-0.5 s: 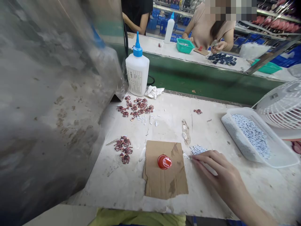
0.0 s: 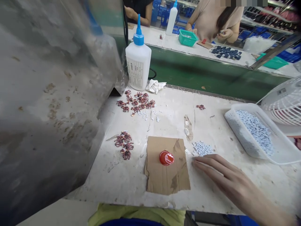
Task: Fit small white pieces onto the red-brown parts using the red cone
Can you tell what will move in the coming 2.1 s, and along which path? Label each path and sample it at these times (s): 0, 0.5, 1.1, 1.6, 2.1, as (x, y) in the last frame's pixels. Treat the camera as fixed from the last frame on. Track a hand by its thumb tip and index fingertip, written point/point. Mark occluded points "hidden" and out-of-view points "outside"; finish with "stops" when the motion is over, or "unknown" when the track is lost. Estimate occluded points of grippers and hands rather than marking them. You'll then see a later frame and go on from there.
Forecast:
red-brown part: hidden (142, 189) (150, 183) (146, 179) (151, 191)
right hand: (212, 173)/(195, 165) (201, 165)/(199, 165) (203, 170)/(195, 163) (186, 163)/(180, 164) (182, 162)/(174, 162)

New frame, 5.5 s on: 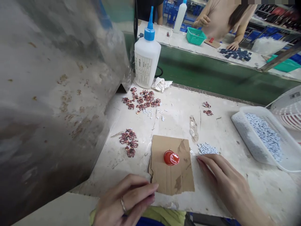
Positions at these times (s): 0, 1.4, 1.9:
small white piece: hidden (189, 165) (179, 158)
right hand: (205, 165)/(198, 159) (197, 167)/(193, 167) (190, 163)/(181, 163)

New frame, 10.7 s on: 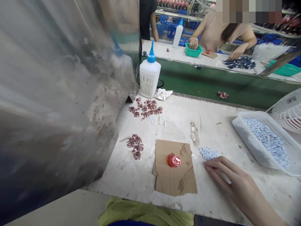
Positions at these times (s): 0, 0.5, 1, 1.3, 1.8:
red-brown part: hidden hidden hidden (148, 191) (154, 188)
right hand: (211, 171)/(206, 167) (207, 169)/(205, 167) (204, 169)/(203, 169) (190, 167)/(186, 168) (192, 165)/(184, 165)

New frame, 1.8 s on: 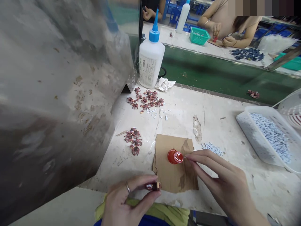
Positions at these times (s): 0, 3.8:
red-brown part: (154, 186) (209, 113)
left hand: (155, 189)/(157, 183) (148, 191)/(154, 189)

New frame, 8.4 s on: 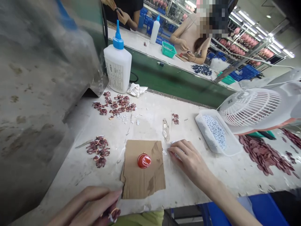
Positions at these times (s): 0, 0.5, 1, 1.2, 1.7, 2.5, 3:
red-brown part: hidden hidden (120, 198) (122, 195) (122, 197) (115, 193) (119, 188)
small white piece: hidden hidden hidden (169, 158) (155, 164) (152, 162) (156, 172)
right hand: (173, 153)/(169, 154) (173, 163)/(167, 161) (177, 161)/(169, 158) (175, 163)/(169, 161) (160, 165)/(157, 168) (159, 165)/(154, 166) (155, 173)/(157, 174)

